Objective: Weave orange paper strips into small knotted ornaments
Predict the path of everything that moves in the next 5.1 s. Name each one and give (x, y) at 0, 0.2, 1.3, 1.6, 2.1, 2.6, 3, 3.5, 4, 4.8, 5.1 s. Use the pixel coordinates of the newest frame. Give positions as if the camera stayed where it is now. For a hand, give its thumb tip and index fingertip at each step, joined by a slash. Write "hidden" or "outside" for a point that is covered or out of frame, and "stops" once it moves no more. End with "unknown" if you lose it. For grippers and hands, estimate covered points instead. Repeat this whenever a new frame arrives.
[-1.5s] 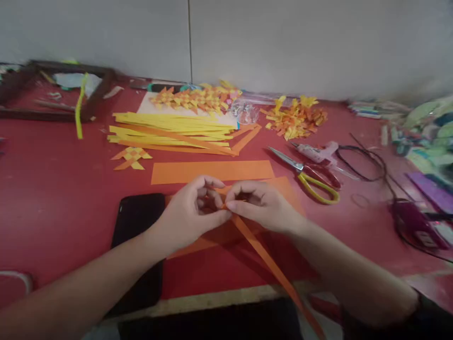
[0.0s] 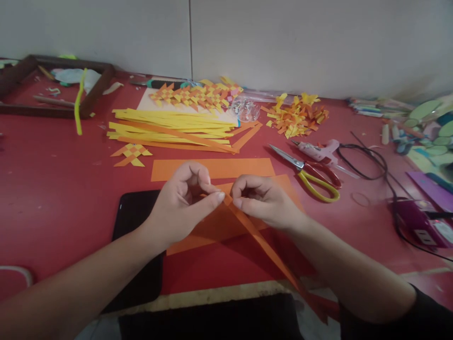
long orange paper strip: (263, 244) (258, 236) (226, 200) (208, 177) (188, 160) (153, 144) (198, 171) (242, 208) (269, 232) (256, 241) (262, 242)
left hand: (224, 194)/(208, 188) (217, 186)/(201, 183) (231, 193)/(223, 193) (213, 170)/(207, 173) (179, 140)/(170, 152) (154, 134)/(153, 141) (192, 150)/(205, 151) (168, 168)/(239, 182) (223, 182)/(220, 172) (225, 186)/(218, 167) (227, 192)/(217, 166)
right hand: (235, 201)/(238, 204) (235, 203)/(240, 204) (231, 200)/(235, 199) (232, 200)/(237, 200) (237, 196)/(240, 196) (249, 181)/(251, 181) (250, 168)/(242, 162) (256, 178)/(252, 175) (254, 225)/(228, 208) (228, 195)/(231, 196) (228, 200)/(236, 193)

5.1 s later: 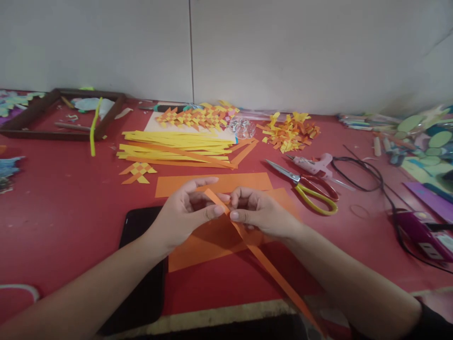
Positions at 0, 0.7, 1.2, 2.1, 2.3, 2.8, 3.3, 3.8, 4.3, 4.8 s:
long orange paper strip: (260, 257) (261, 260) (252, 258) (256, 264) (238, 278) (236, 280) (237, 282) (238, 283) stops
left hand: (225, 208)/(217, 183) (221, 198)/(213, 191) (226, 207)/(213, 206) (231, 218)/(227, 225) (230, 215)/(225, 224) (227, 217)/(222, 227) (226, 217)/(222, 227) (227, 219)/(221, 228) (226, 214)/(222, 224) (225, 211)/(221, 221)
right hand: (227, 215)/(235, 207) (225, 214)/(229, 209) (226, 210)/(234, 214) (227, 213)/(233, 216) (226, 216)/(233, 218) (228, 219)/(235, 222) (229, 218)/(235, 221) (229, 221)/(235, 222) (228, 217)/(233, 220) (228, 215)/(233, 218)

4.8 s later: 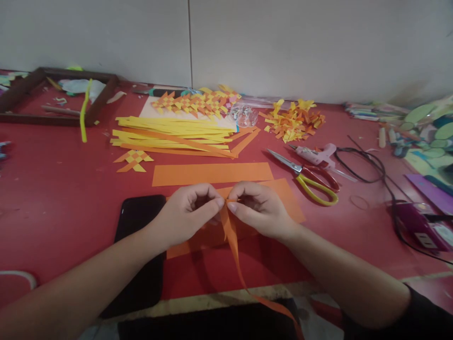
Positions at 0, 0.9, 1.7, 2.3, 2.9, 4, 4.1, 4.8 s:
long orange paper strip: (239, 267) (242, 265) (245, 263) (246, 263) (235, 258) (235, 252) (235, 250) (233, 239)
long orange paper strip: hidden hidden hidden hidden (233, 189) (234, 186) (235, 186) (238, 180)
right hand: (228, 204)/(233, 208) (226, 204)/(239, 208) (230, 199)/(240, 206) (228, 202)/(243, 208) (228, 203)/(238, 212) (230, 204)/(235, 214) (229, 204)/(239, 213) (232, 202)/(232, 212)

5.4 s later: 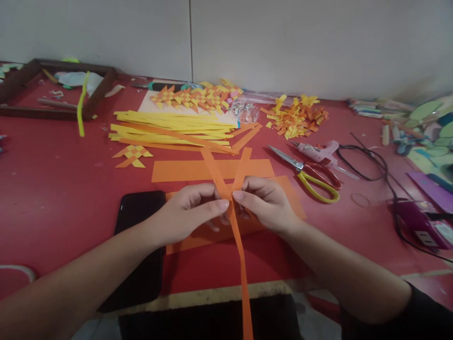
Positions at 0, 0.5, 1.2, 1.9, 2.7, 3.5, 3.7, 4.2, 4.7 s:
long orange paper strip: (236, 231) (237, 229) (237, 227) (235, 229) (235, 231) (234, 231) (232, 226) (240, 221) (230, 220)
long orange paper strip: (241, 171) (233, 176) (229, 179) (231, 177) (232, 183) (231, 186) (231, 186) (234, 180) (231, 182)
left hand: (231, 201)/(231, 210) (229, 201)/(229, 211) (233, 202)/(230, 210) (232, 201)/(233, 211) (233, 204)/(235, 214) (231, 205)/(234, 215) (230, 207)/(230, 217) (234, 208)/(233, 223) (231, 207)/(233, 213)
right hand: (232, 193)/(237, 204) (231, 198)/(241, 211) (230, 195)/(239, 208) (233, 196)/(238, 206) (231, 202)/(238, 211) (234, 203)/(241, 211) (231, 207)/(243, 213) (232, 195)/(240, 205) (229, 205)/(239, 218)

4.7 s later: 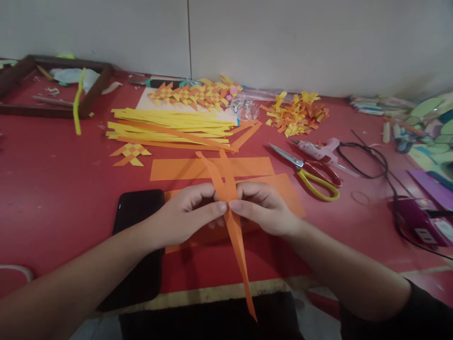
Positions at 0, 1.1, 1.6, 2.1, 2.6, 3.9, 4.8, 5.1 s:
long orange paper strip: (229, 219) (227, 210) (225, 205) (221, 196) (219, 192) (214, 187) (204, 181) (201, 175)
long orange paper strip: (230, 180) (236, 178) (232, 176) (235, 173) (227, 174) (231, 171) (224, 174) (223, 169)
left hand: (230, 205)/(232, 212) (231, 204)/(234, 213) (232, 208)/(235, 216) (230, 202)/(232, 215) (229, 206)/(232, 216) (231, 211)/(235, 219) (232, 214)/(237, 222) (235, 216)/(234, 229)
right hand: (228, 204)/(239, 216) (232, 198)/(240, 210) (230, 202)/(242, 216) (232, 196)/(240, 209) (230, 204)/(245, 218) (232, 200)/(244, 214) (232, 205)/(246, 216) (232, 196)/(241, 208)

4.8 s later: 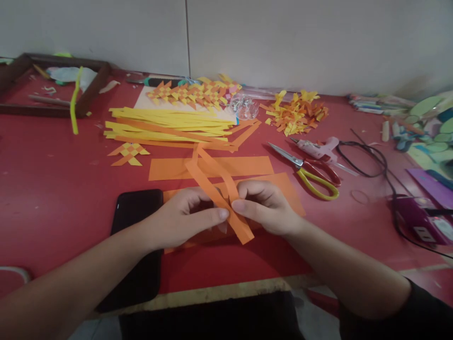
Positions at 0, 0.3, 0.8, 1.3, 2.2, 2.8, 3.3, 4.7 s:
long orange paper strip: (203, 180) (200, 174) (213, 165) (202, 160) (219, 185) (212, 193) (213, 188) (180, 170)
long orange paper strip: (223, 173) (222, 168) (225, 172) (224, 167) (225, 140) hidden (212, 129) hidden
left hand: (231, 214)/(236, 222) (234, 215)/(233, 229) (230, 212)/(225, 221) (227, 200)/(225, 212) (228, 235)/(216, 245) (232, 258)/(226, 258) (233, 248)/(235, 249) (187, 197)/(197, 212)
right hand: (232, 205)/(246, 215) (231, 195)/(241, 207) (230, 202)/(243, 215) (234, 195)/(240, 213) (249, 155)/(260, 171) unknown

